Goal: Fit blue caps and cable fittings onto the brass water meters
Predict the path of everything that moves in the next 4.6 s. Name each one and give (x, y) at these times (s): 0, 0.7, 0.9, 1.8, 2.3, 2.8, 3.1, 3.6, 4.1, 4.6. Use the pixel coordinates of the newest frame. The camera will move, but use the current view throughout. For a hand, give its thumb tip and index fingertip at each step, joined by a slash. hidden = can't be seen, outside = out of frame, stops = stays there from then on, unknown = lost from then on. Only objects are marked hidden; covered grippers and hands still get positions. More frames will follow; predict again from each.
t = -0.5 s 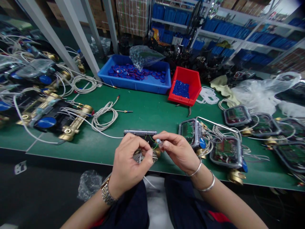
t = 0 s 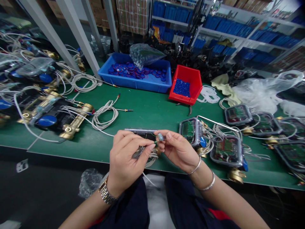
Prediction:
small translucent blue seal fitting: (161, 137) (157, 139) (157, 139) (153, 140) (153, 141) (156, 137) (155, 138) (155, 141) (151, 143) (147, 142)
left hand: (150, 146)/(152, 145) (150, 143)/(153, 143) (149, 144)/(151, 144) (150, 140)/(152, 138) (150, 140)/(152, 139) (148, 146)/(148, 147) (150, 146)/(149, 150) (149, 146)/(149, 150) (151, 145)/(152, 134) (144, 144)/(152, 137)
right hand: (165, 135)/(155, 133) (162, 136)/(153, 136) (162, 136)/(153, 134) (157, 140)/(157, 150) (156, 139)/(157, 149) (160, 136)/(158, 146) (159, 140)/(158, 148) (160, 143)/(156, 148) (159, 144)/(152, 144) (154, 145)/(150, 145)

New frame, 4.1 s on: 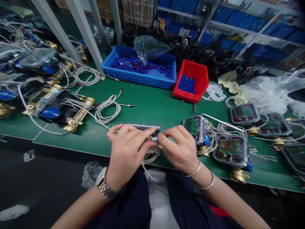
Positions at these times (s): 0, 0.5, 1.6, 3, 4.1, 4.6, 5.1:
small translucent blue seal fitting: (154, 139) (150, 137) (154, 126) hidden hidden hidden hidden
left hand: (155, 141)/(156, 130) (148, 139)/(156, 133) (151, 124)/(153, 119) (149, 125)/(149, 129) (148, 130)/(150, 125) unknown
right hand: (163, 140)/(156, 140) (157, 141)/(154, 141) (157, 121)/(156, 126) (150, 125)/(149, 125) (154, 102)/(156, 103) outside outside

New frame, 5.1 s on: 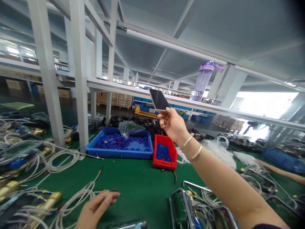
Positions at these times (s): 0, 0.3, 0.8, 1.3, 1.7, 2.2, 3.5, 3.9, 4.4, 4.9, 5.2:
smartphone: (160, 100) (127, 189) outside (130, 227) (133, 227) (135, 225) (136, 227) outside outside (138, 228) outside
left hand: (111, 193)/(117, 193) (104, 212)/(130, 186) outside/(117, 208) outside/(126, 210) outside/(130, 211) outside/(129, 210) outside/(129, 211) outside/(127, 211) outside/(129, 211) outside/(127, 210) outside/(125, 203)
right hand: (167, 109)/(161, 112) (148, 199)/outside outside (159, 218)/outside (159, 224)/outside outside outside outside outside outside outside

